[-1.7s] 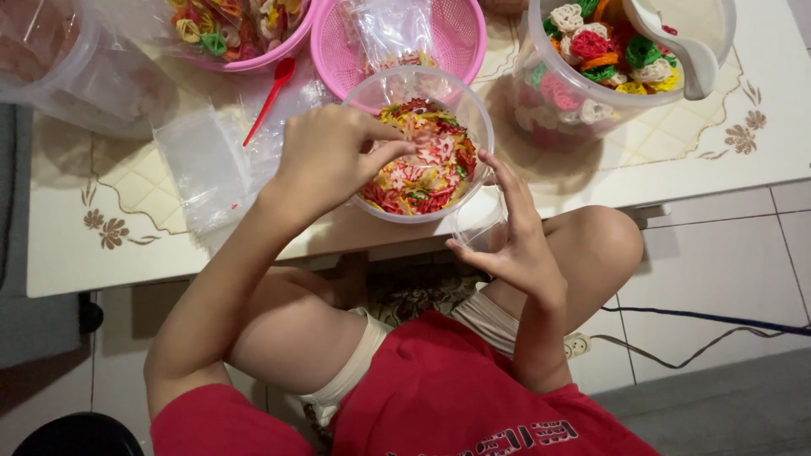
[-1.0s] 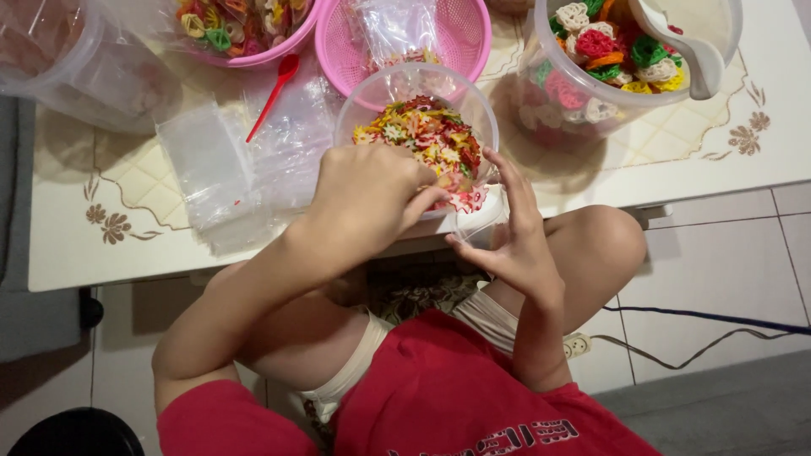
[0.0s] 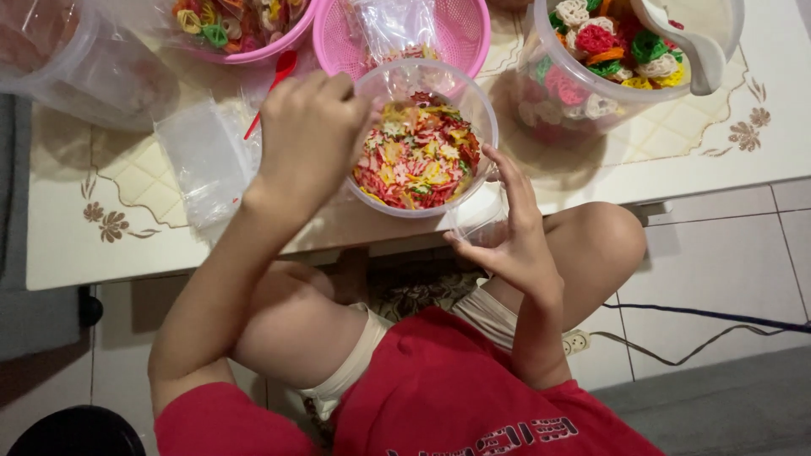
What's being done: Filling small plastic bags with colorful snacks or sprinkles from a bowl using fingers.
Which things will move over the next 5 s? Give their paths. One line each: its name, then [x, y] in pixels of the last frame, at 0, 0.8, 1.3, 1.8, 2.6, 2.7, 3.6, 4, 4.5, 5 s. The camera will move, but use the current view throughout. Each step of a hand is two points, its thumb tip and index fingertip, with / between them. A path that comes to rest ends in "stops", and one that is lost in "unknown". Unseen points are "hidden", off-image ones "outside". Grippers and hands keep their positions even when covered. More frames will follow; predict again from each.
small clear plastic bag: [479, 217] [482, 215] [481, 215] [480, 216] [481, 217] [483, 218] [533, 251] [474, 127] [462, 141] [460, 151]
clear plastic spoon: [390, 117] [404, 135] [413, 154] [421, 162] [430, 140] [411, 133] [388, 151] stops
left hand: [374, 103]/[353, 110] [384, 133]/[370, 139] [387, 145]/[384, 138] [394, 152]/[401, 145] [419, 138]/[416, 125] [391, 138]/[375, 138] [491, 284]/[531, 230] [457, 159]/[454, 108] [475, 158]/[483, 132] [471, 186]/[471, 165]
right hand: [447, 238]/[487, 151] [449, 239]/[487, 151] [447, 238]/[487, 150] [448, 240]/[486, 151] [450, 239]/[488, 154] [453, 244]/[485, 156] [586, 305]/[554, 163] [493, 220]/[511, 148] [473, 197]/[495, 181] [473, 198]/[480, 192]

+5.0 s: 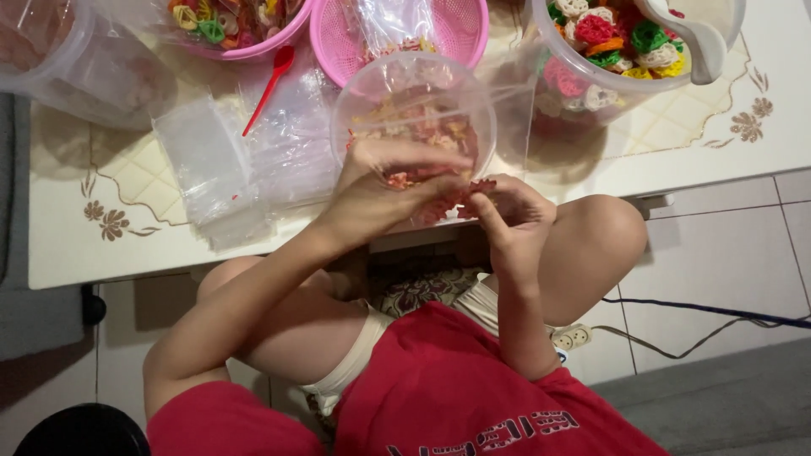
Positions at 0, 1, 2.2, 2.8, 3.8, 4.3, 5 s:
small clear plastic bag: [456, 146] [462, 158] [484, 215] [489, 273] [536, 219] [530, 210] [526, 207]
clear plastic spoon: [381, 147] [381, 147] [381, 147] [381, 147] [381, 147] [385, 122] [398, 131]
left hand: [467, 182]/[466, 161] [446, 174]/[446, 174] [457, 243]/[471, 169] [434, 297]/[443, 269] [367, 153]/[342, 137] [363, 125]/[369, 109] [377, 126]/[367, 130]
right hand: [470, 194]/[477, 188] [436, 216]/[445, 204] [451, 228]/[482, 176] [560, 351]/[516, 179] [505, 263]/[555, 158] [497, 255]/[549, 150] [492, 246]/[544, 144]

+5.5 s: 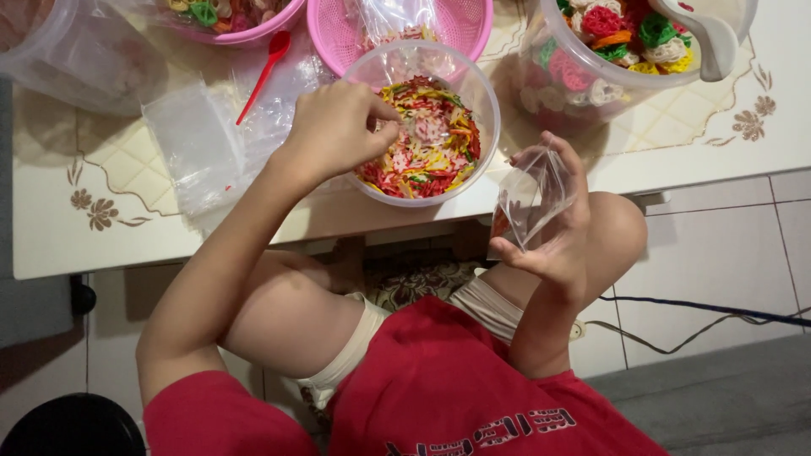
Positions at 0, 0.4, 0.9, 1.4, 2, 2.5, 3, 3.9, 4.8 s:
small clear plastic bag: [530, 201] [529, 198] [529, 196] [527, 195] [518, 187] [505, 188] [508, 190] [501, 190] [497, 191]
clear plastic spoon: [418, 128] [423, 127] [429, 131] [441, 132] [432, 129] [459, 149] [404, 103] [422, 141] [426, 150]
left hand: [383, 130]/[389, 130] [395, 128]/[398, 121] [406, 136]/[408, 134] [420, 137]/[411, 152] [386, 129]/[399, 128] [407, 157]/[419, 144] [376, 119]/[380, 105] [385, 145]/[388, 148] [395, 146]/[399, 137]
right hand: [492, 241]/[549, 141] [491, 240]/[545, 137] [479, 238]/[546, 133] [477, 237]/[542, 130] [483, 223]/[533, 133] [470, 207]/[524, 129] [466, 208]/[526, 129] [463, 214]/[521, 130] [461, 214]/[517, 128]

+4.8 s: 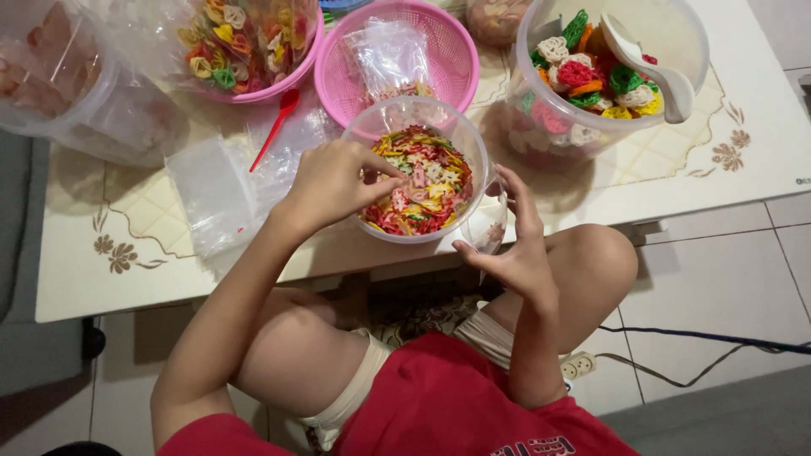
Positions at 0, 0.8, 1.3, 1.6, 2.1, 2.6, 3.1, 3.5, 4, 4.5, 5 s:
clear plastic spoon: [416, 189] [424, 188] [427, 186] [422, 177] [421, 172] [426, 178] [456, 206] [458, 209] [382, 148] [398, 168] [393, 170]
left hand: [388, 186]/[392, 178] [396, 182]/[401, 173] [401, 181]/[404, 175] [393, 175]/[397, 168] [387, 169]/[389, 161] [395, 179]/[400, 168] [429, 213]/[425, 208] [434, 209]/[435, 203] [358, 144]/[357, 144] [373, 168]/[370, 170] [366, 175]/[361, 178]

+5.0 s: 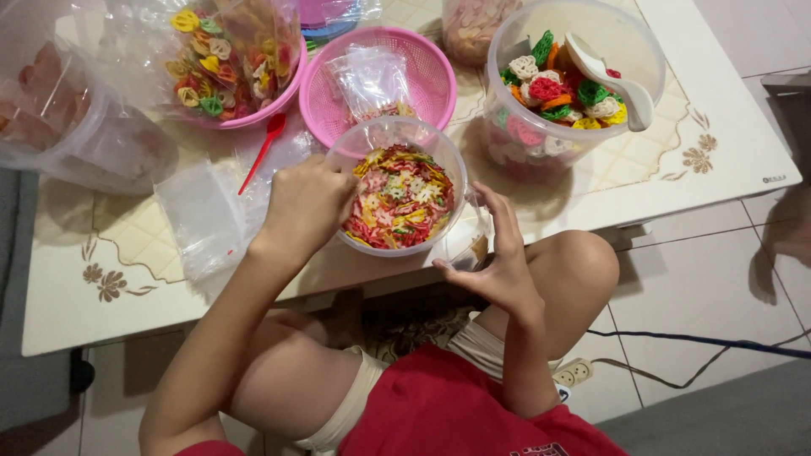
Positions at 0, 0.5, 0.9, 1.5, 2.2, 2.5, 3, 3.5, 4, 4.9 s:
small clear plastic bag: [465, 238] [469, 237] [465, 238] [465, 236] [464, 233] [465, 230] [461, 232] [463, 233] [460, 259] [495, 235]
clear plastic spoon: [374, 184] [379, 181] [387, 191] [394, 185] [393, 181] [404, 190] [409, 193] [453, 225] [449, 247] [358, 169]
left hand: [347, 190]/[342, 193] [351, 192]/[352, 191] [361, 199]/[361, 194] [370, 191]/[372, 187] [363, 180]/[366, 173] [371, 191]/[375, 181] [378, 204]/[388, 192] [429, 248]/[429, 238] [420, 255]/[417, 260] [328, 166]/[336, 174]
right hand: [430, 264]/[472, 181] [434, 262]/[476, 180] [435, 263]/[477, 182] [433, 262]/[475, 180] [433, 260]/[475, 179] [430, 255]/[474, 177] [435, 260]/[474, 181] [432, 265]/[456, 193] [442, 303]/[451, 204] [466, 263]/[518, 169]

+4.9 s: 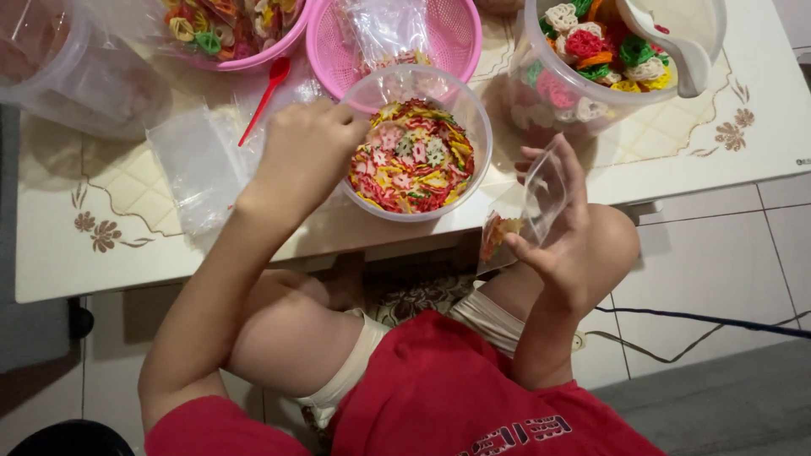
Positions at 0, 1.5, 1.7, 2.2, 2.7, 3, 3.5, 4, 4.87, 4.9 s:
small clear plastic bag: [526, 209] [511, 200] [509, 198] [507, 198] [508, 197] [505, 201] [503, 203] [492, 206] stops
clear plastic spoon: [380, 129] [421, 147] [421, 145] [423, 138] [438, 149] [435, 153] [424, 140] [477, 184] [397, 117] [398, 118]
left hand: [348, 123]/[356, 133] [394, 152]/[399, 147] [400, 147]/[404, 143] [392, 140]/[398, 133] [406, 154]/[412, 150] [405, 156]/[409, 153] [390, 138]/[394, 129] [449, 188]/[451, 183] [371, 118]/[373, 120] [373, 120]/[374, 122]
right hand: [491, 238]/[559, 139] [472, 234]/[532, 138] [470, 233]/[529, 139] [468, 235]/[524, 141] [466, 235]/[524, 141] [468, 238]/[522, 141] [465, 239]/[517, 144] [457, 232]/[511, 144] stops

